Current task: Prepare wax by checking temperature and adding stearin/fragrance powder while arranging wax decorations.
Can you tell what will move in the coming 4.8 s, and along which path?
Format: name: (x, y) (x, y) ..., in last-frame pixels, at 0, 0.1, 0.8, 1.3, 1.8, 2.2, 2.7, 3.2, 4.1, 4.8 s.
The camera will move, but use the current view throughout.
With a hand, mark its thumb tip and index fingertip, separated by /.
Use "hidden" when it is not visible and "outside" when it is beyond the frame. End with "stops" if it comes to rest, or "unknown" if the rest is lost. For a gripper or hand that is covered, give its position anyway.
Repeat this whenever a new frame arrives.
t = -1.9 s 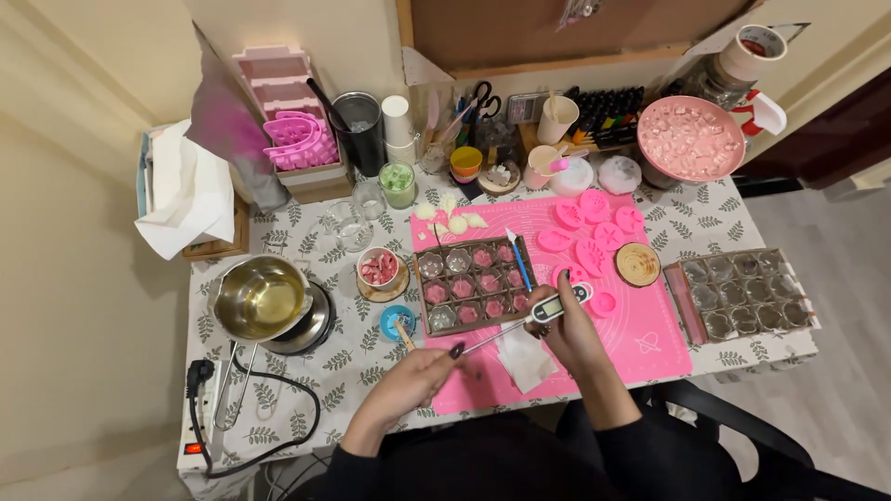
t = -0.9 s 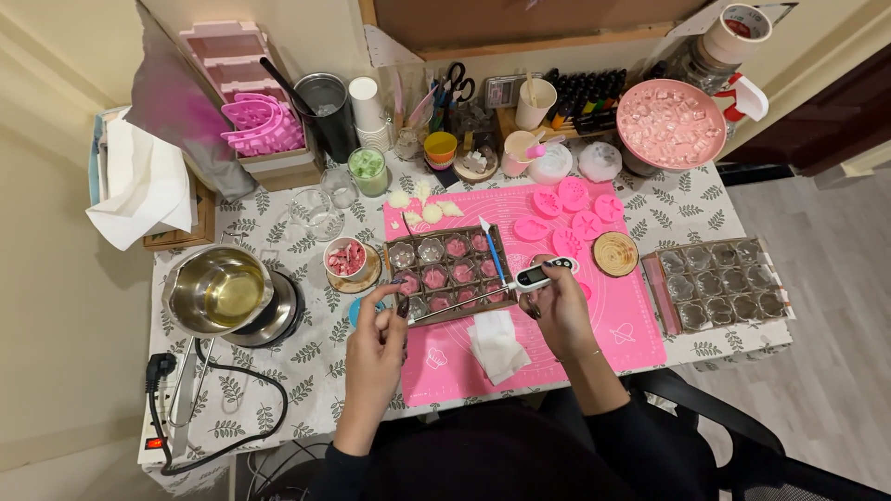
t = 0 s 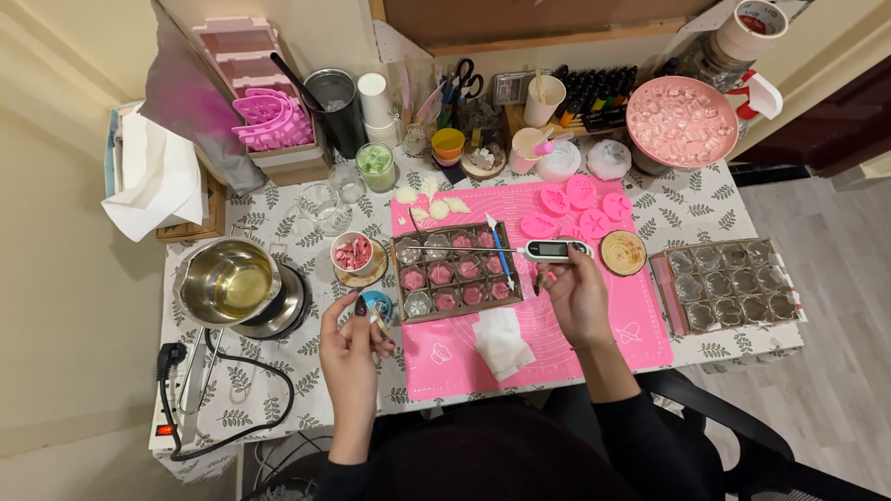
digital probe thermometer: (546, 250) (540, 253) (559, 269) (552, 267) (529, 235) (526, 241) (519, 246) (497, 238) (467, 265) (351, 266)
left hand: (364, 318)/(359, 298) (361, 319)/(353, 296) (360, 322)/(349, 300) (361, 325)/(351, 303) (364, 325)/(353, 302) (376, 325)/(364, 302) (385, 327)/(375, 303) (384, 329)/(373, 306) (380, 329)/(373, 309) (273, 350)/(271, 327)
right hand: (575, 252)/(558, 249) (571, 251)/(553, 250) (594, 257)/(573, 251) (587, 257)/(566, 235) (560, 241)/(543, 216) (558, 248)/(539, 249) (565, 242)/(536, 245) (543, 243)/(522, 219) (495, 302)/(526, 278) (393, 251)/(373, 249)

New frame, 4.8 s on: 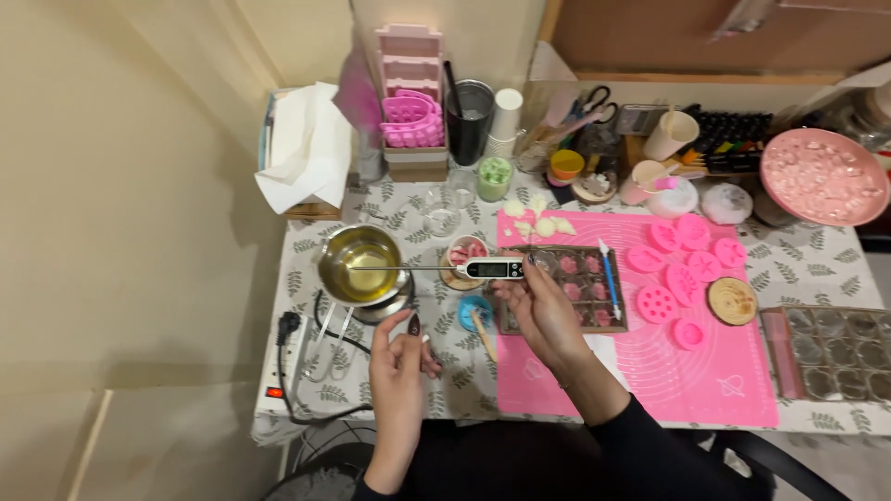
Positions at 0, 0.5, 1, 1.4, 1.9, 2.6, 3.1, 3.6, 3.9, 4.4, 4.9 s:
digital probe thermometer: (484, 269) (449, 253) (464, 231) (437, 216) (434, 204) stops
left hand: (413, 334)/(409, 312) (332, 318)/(321, 292) (273, 317)/(262, 295) (280, 326)/(271, 307) (275, 338)/(266, 315) (274, 331)/(272, 312) (275, 330)/(274, 311) (275, 327)/(275, 309) (279, 328)/(278, 310) (279, 329)/(279, 311) (286, 332)/(281, 310)
right hand: (531, 261)/(508, 256) (491, 246)/(471, 249) (501, 211)/(484, 223) (464, 190)/(447, 194) (458, 177)/(444, 179) stops

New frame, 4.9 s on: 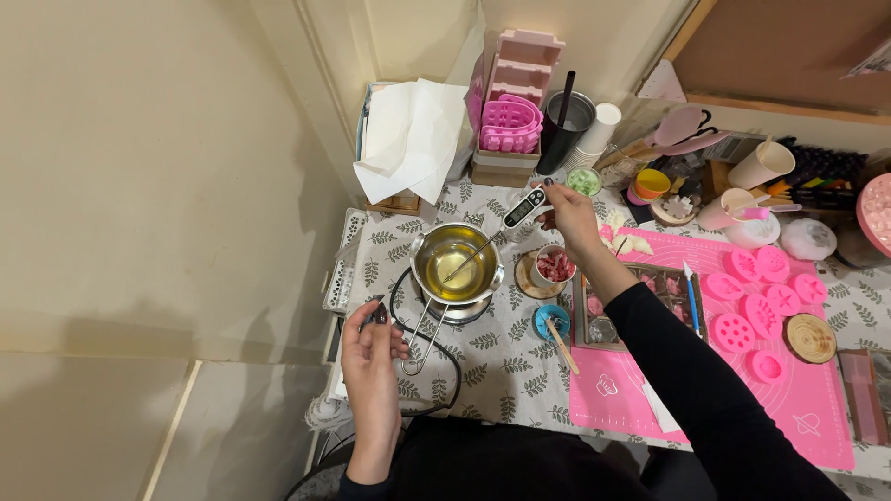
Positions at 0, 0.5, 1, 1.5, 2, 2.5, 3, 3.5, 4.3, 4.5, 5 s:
digital probe thermometer: (519, 212) (517, 212) (514, 207) (494, 195) (491, 196) (490, 195) (488, 194) (483, 195) (466, 192) stops
left hand: (386, 326)/(378, 302) (386, 323)/(380, 303) (388, 323)/(383, 303) (381, 330)/(377, 311) (413, 341)/(409, 321) (417, 344)/(411, 326) (416, 251)/(427, 238) (485, 201)/(471, 188) (468, 195)/(469, 197) stops
right hand: (549, 186)/(532, 186) (548, 188)/(532, 189) (539, 178)/(521, 181) (510, 163)/(493, 169) (502, 165)/(492, 169) (503, 168)/(491, 166) (504, 170)/(490, 164) (497, 175)/(489, 176) (513, 166)/(514, 153) (512, 160)/(512, 155) (509, 175)/(507, 171)

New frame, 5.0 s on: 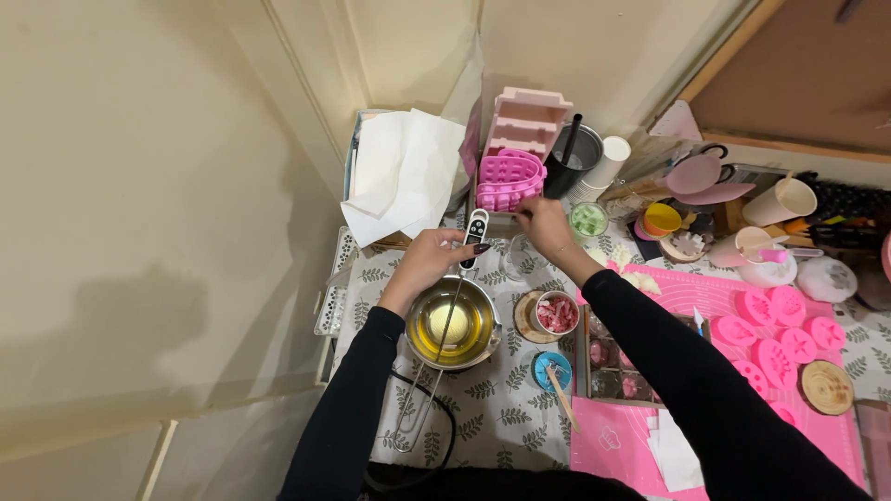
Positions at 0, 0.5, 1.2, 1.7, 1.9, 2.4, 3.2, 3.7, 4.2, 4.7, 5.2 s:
box of pink silicone molds: (511, 180) (507, 197) (507, 209) (511, 206) (509, 206) (507, 212) stops
left hand: (475, 250)/(476, 251) (474, 251)/(474, 253) (476, 252)/(471, 254) (472, 247)/(472, 246) (471, 246)/(475, 245) (471, 241)/(477, 237) (474, 243)/(474, 237) (475, 246)/(477, 239) (472, 259)/(464, 247) (471, 259)/(459, 248) (426, 240)/(422, 238)
right hand: (520, 216)/(517, 210) (515, 233)/(513, 228) (517, 247)/(515, 242) (518, 249)/(516, 244) (518, 252)/(517, 242) (519, 253)/(512, 244) (518, 241)/(527, 237) (502, 215)/(503, 211) (504, 223)/(506, 218) (506, 223)/(507, 219) (532, 225)/(536, 211)

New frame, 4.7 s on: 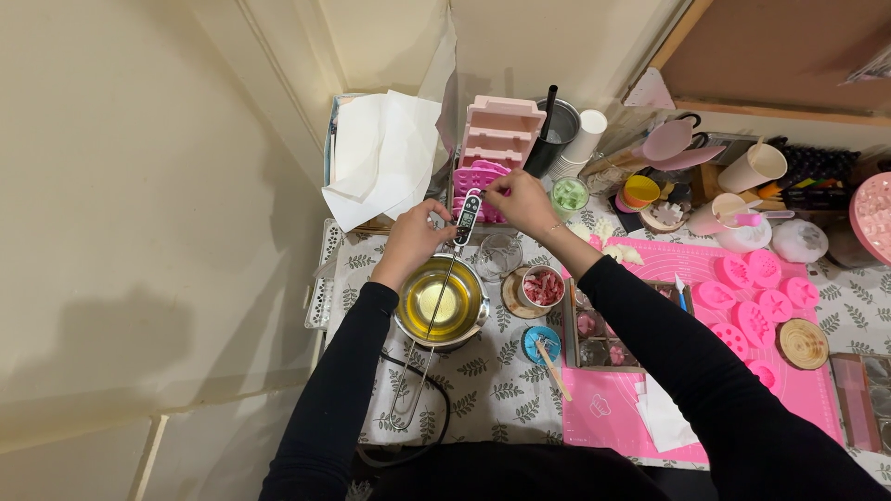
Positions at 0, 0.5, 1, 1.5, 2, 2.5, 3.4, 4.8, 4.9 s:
digital probe thermometer: (466, 221) (467, 219) (467, 219) (468, 214) (466, 216) (467, 217) (500, 202) (577, 261) (574, 258)
left hand: (456, 234)/(444, 223) (409, 215)/(406, 214) (306, 361)/(318, 357) (326, 382)/(335, 380) (327, 385)/(333, 380) (328, 388)/(338, 387) (361, 390)/(362, 362) (673, 418)/(641, 392) (671, 421)/(643, 398)
right hand: (489, 196)/(491, 193) (514, 196)/(517, 182) (508, 203)/(512, 186) (476, 205)/(485, 178) (479, 204)/(484, 172) (476, 204)/(480, 171) (518, 174)/(513, 157) (580, 243)/(570, 232) (577, 245)/(567, 233)

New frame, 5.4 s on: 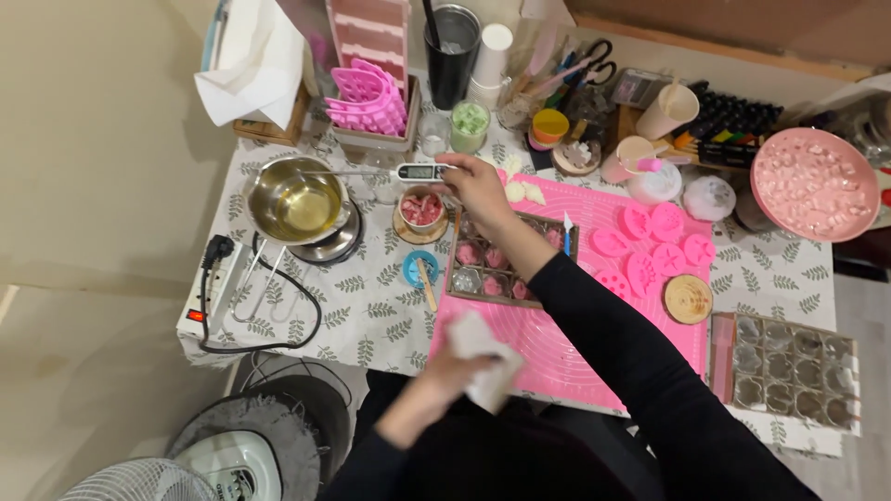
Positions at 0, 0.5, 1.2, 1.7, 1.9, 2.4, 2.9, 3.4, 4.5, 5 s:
digital probe thermometer: (418, 173) (392, 209) (303, 281) (300, 287) (310, 296) (319, 280) (311, 279) (350, 260) (591, 274) (508, 309)
folded white tissue: (482, 359) (217, 230) (179, 202) (168, 171) (188, 172) (173, 155) (235, 172) (225, 149) (507, 355) (496, 344)
left hand: (488, 359)/(491, 340) (196, 226)/(211, 204) (164, 204)/(194, 199) (149, 163)/(184, 157) (168, 165)/(206, 169) (146, 182)/(183, 183) (229, 173)/(256, 175) (220, 159)/(236, 167) (505, 356)/(500, 349) (478, 342)/(473, 301)
right hand: (445, 173)/(434, 159) (426, 214)/(411, 198) (296, 307)/(310, 270) (286, 299)/(303, 271) (319, 294)/(294, 312) (305, 301)/(316, 268) (300, 291)/(322, 260) (355, 284)/(352, 274) (579, 291)/(591, 266) (520, 327)/(514, 287)

